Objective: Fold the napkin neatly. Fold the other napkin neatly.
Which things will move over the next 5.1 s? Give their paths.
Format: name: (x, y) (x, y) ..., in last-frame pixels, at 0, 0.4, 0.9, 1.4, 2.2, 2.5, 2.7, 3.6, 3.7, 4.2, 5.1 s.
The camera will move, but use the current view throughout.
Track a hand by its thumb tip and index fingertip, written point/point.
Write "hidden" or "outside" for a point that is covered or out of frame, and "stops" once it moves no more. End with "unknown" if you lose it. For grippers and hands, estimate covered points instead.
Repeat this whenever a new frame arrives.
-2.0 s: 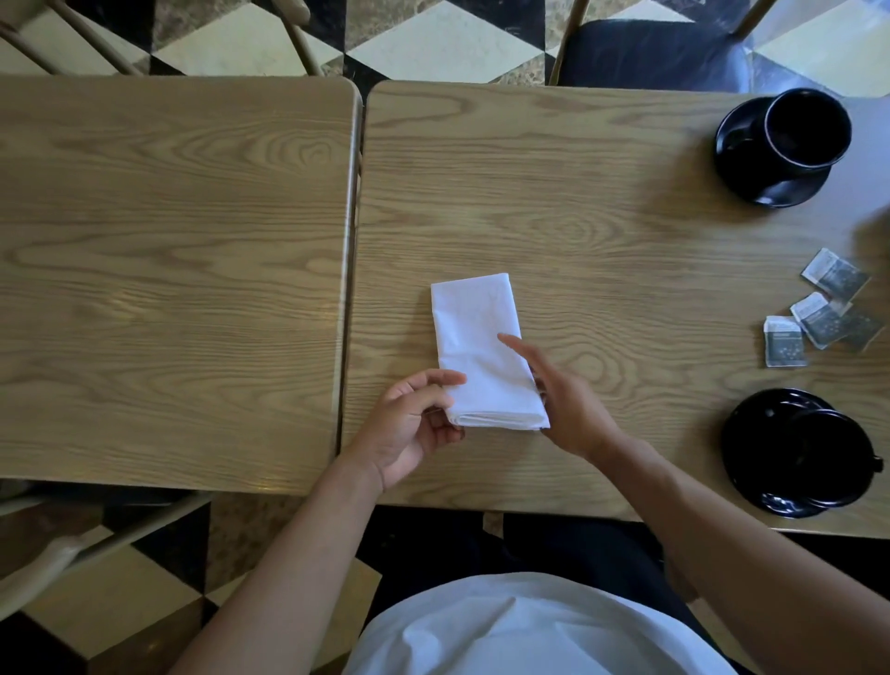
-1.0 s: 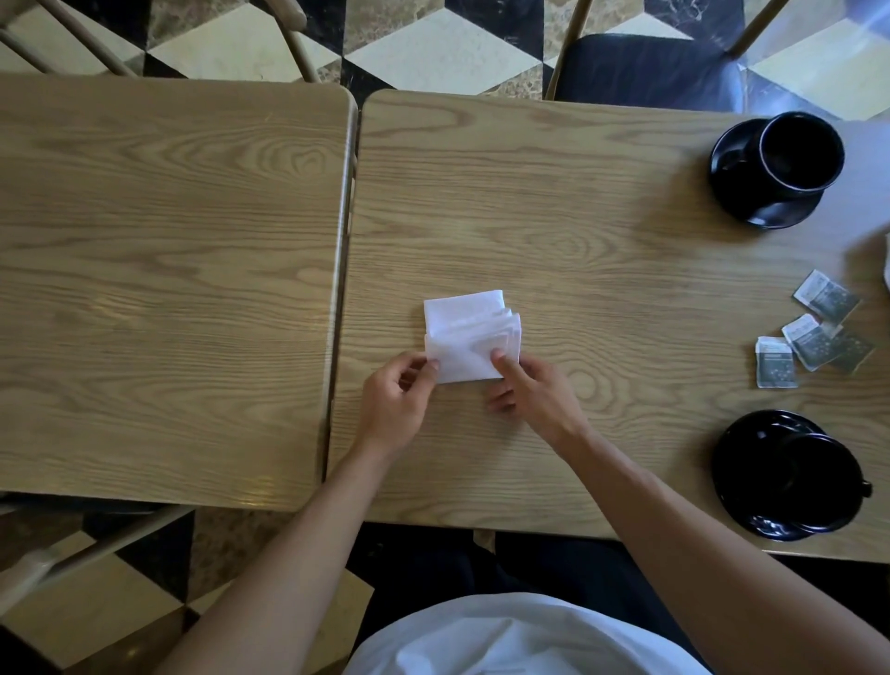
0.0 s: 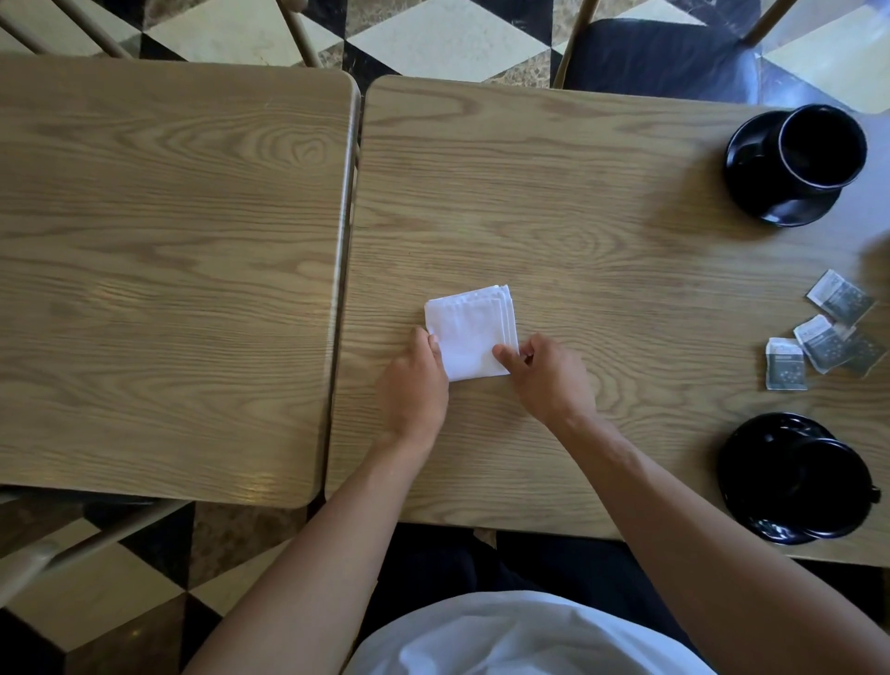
white cloth napkin: (471, 333) (473, 332) (471, 332) (482, 340) (538, 284) (608, 181) (626, 144) (611, 157) stops
left hand: (428, 336)/(425, 350) (439, 333)/(421, 307) (468, 332)/(441, 285) (462, 321)/(448, 305) (530, 244)/(531, 250) (578, 140)/(578, 163) (592, 106)/(582, 127) (617, 163)/(588, 122) (618, 165)/(588, 123) (614, 164)/(593, 113) (818, 340)/(797, 271)
right hand: (500, 344)/(523, 370) (497, 332)/(510, 301) (479, 327)/(481, 283) (481, 325)/(488, 291) (566, 269)/(554, 275) (652, 151)/(634, 178) (673, 115)/(660, 151) (634, 152)/(636, 126) (634, 154)/(635, 125) (654, 148)/(667, 110) outside

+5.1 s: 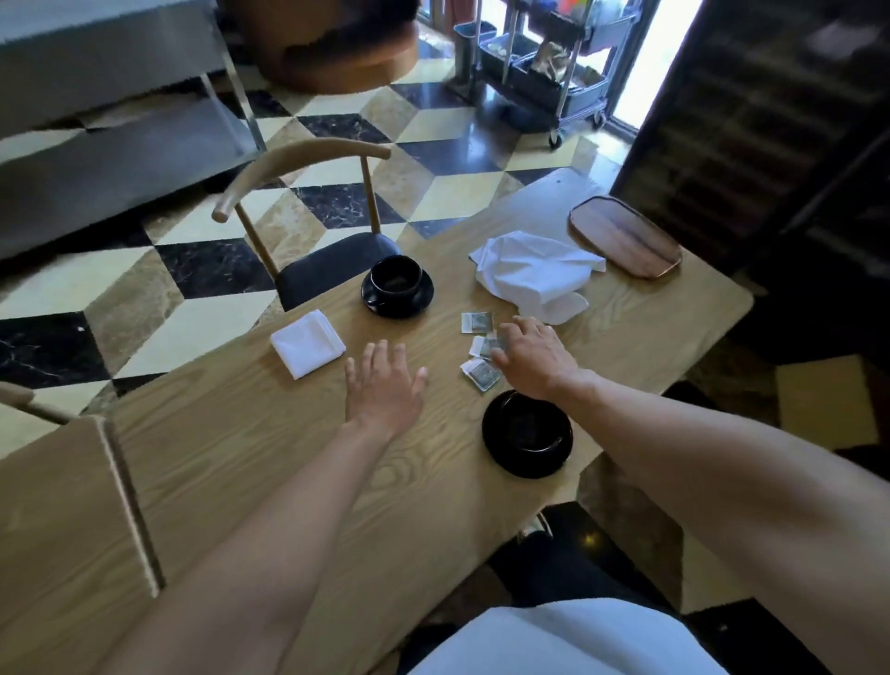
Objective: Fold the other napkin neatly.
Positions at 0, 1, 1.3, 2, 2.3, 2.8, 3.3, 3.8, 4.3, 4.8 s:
white cloth napkin: (535, 274) (535, 274) (525, 282) (536, 249) (568, 236) (571, 205) (550, 180) (571, 177) (526, 169) (518, 171)
left hand: (420, 366)/(396, 342) (552, 313)/(530, 310) (553, 311)/(542, 329) (564, 223)/(538, 204) (589, 175)/(577, 169) (601, 205)/(604, 212) (641, 234)/(616, 228) (591, 213)/(584, 229) (498, 110)/(504, 107) (473, 70)/(485, 69)
right hand: (495, 348)/(504, 328) (575, 304)/(584, 313) (569, 308)/(568, 317) (633, 207)/(623, 209) (660, 134)/(678, 129) (701, 33)/(717, 30) (691, 6)/(694, 4) outside (669, 28)/(668, 27) (666, 7)/outside

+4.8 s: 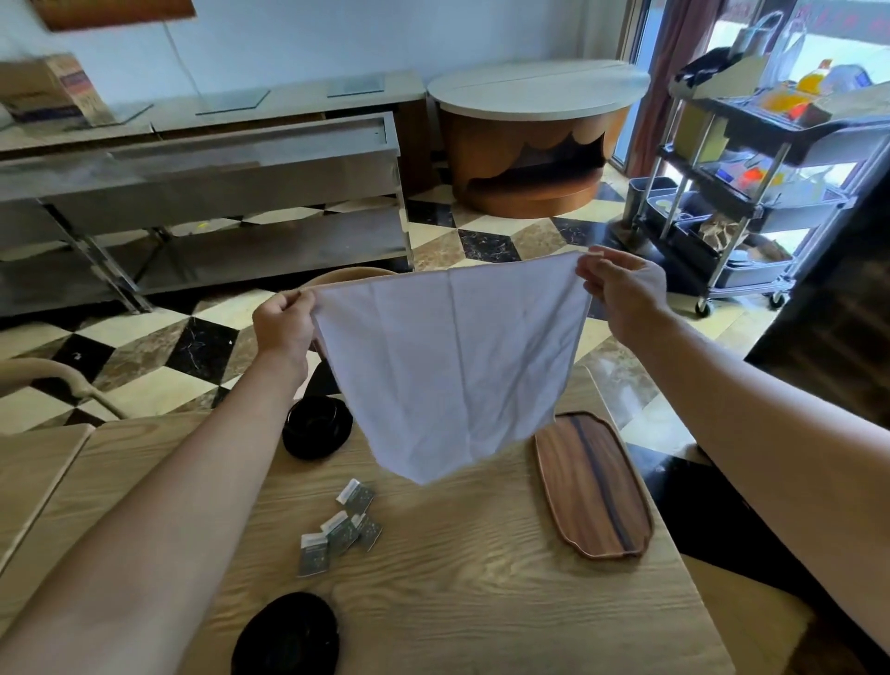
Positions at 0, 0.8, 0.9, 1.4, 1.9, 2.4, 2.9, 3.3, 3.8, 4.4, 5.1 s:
white cloth napkin: (448, 365) (460, 498) (461, 512) (459, 529) (456, 522) (456, 522) (457, 523) (457, 523) (456, 519) (434, 428) (432, 456)
left hand: (310, 292)/(314, 295) (308, 555)/(318, 550) (309, 572)/(318, 567) (327, 523)/(333, 524) (351, 485)/(351, 485) (353, 486)/(352, 480) (352, 486)/(352, 481) (351, 484)/(352, 479) (346, 478)/(351, 474) (305, 421)/(308, 412) (304, 447)/(305, 437)
right hand: (584, 265)/(584, 254) (619, 477)/(609, 480) (616, 501)/(607, 504) (576, 477)/(572, 480) (547, 451)/(546, 458) (548, 446)/(546, 452) (546, 449)/(546, 448) (541, 449)/(542, 448) (549, 449)/(545, 448) (552, 386)/(543, 376) (546, 393)/(534, 389)

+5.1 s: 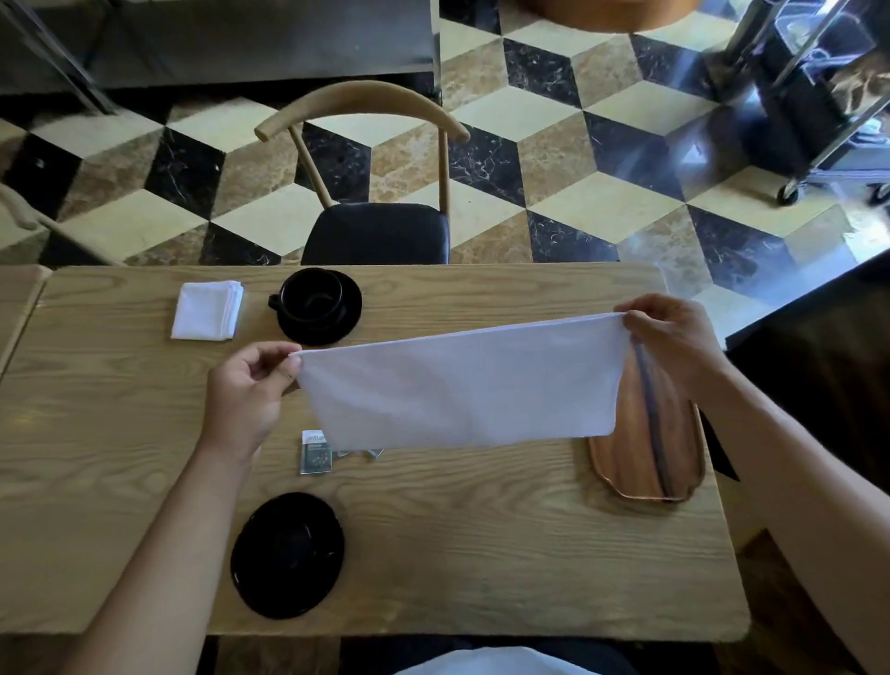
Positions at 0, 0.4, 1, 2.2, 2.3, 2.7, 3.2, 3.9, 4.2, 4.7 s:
white cloth napkin: (466, 385) (475, 327) (473, 430) (476, 430) (476, 430) (479, 445) (484, 435) (411, 426) stops
left hand: (298, 356)/(299, 346) (308, 374)/(313, 366) (357, 466)/(361, 472) (459, 408)/(446, 378) (492, 397)/(499, 378) (566, 386)/(581, 397) (535, 347)/(543, 358) (345, 367)/(354, 377) (334, 373)/(346, 380) (330, 377)/(342, 384)
right hand: (629, 318)/(615, 312) (650, 347)/(640, 338) (593, 461)/(583, 462) (597, 391)/(618, 371) (610, 413)/(630, 402) (597, 488)/(612, 486) (584, 471)/(581, 458) (372, 492)/(365, 475) (370, 501)/(360, 480) (357, 507)/(358, 484)

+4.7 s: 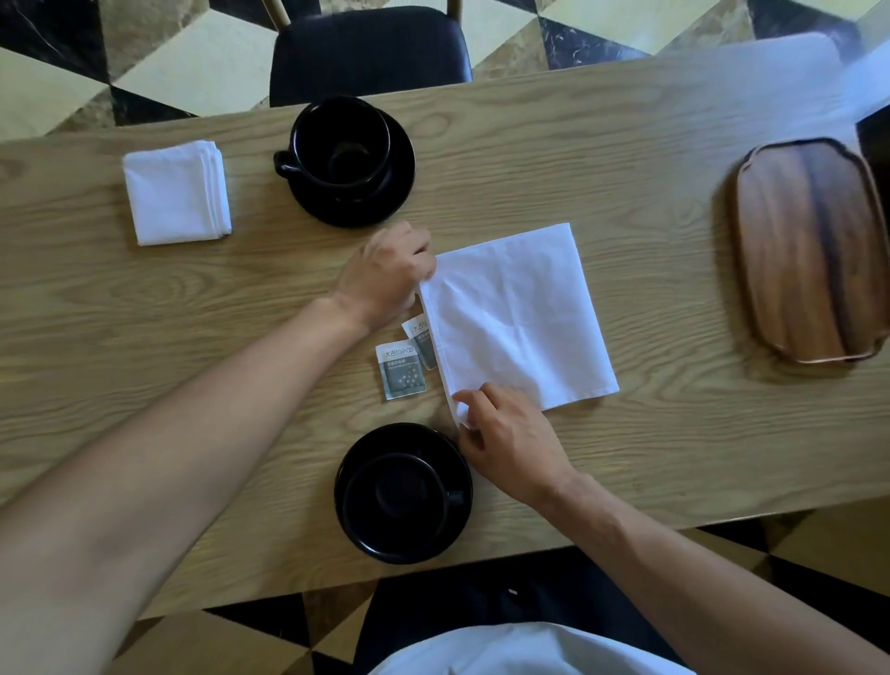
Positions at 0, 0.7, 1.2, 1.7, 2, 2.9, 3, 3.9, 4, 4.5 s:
white cloth napkin: (515, 320) (514, 326) (514, 326) (514, 326) (521, 331) (711, 363) (731, 380) (639, 376) (636, 382) (628, 358)
left hand: (393, 270)/(411, 277) (510, 358)/(479, 283) (511, 367)/(477, 283) (506, 340)/(474, 273) (449, 280)/(445, 254) (566, 364)/(571, 348) (586, 378)/(590, 361) (560, 486)/(576, 470) (567, 492)/(577, 481) (567, 422)/(555, 411)
right hand: (471, 429)/(463, 401) (528, 362)/(556, 302) (509, 306)/(526, 245) (551, 278)/(553, 222) (561, 248)/(547, 220) (790, 334)/(813, 333) (813, 336)/(828, 338) (736, 424)/(732, 414) (734, 432)/(729, 420) (730, 383)/(728, 382)

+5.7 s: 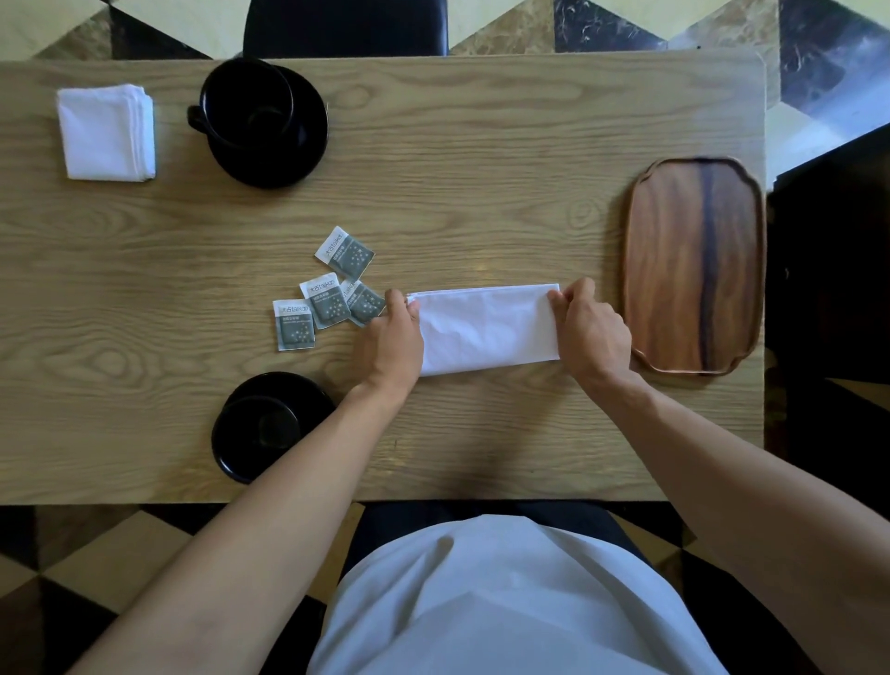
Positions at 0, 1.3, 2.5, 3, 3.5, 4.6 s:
white cloth napkin: (485, 328) (487, 327) (503, 299) (490, 295) (487, 341) (486, 339)
left hand: (411, 302)/(398, 313) (475, 343)/(448, 293) (510, 284)/(537, 248) (467, 355)/(471, 349) (450, 400)/(464, 384) (434, 370)/(440, 331)
right hand: (560, 289)/(574, 306) (501, 335)/(518, 275) (533, 271)/(547, 190) (513, 373)/(486, 347) (544, 399)/(520, 365) (529, 384)/(515, 354)

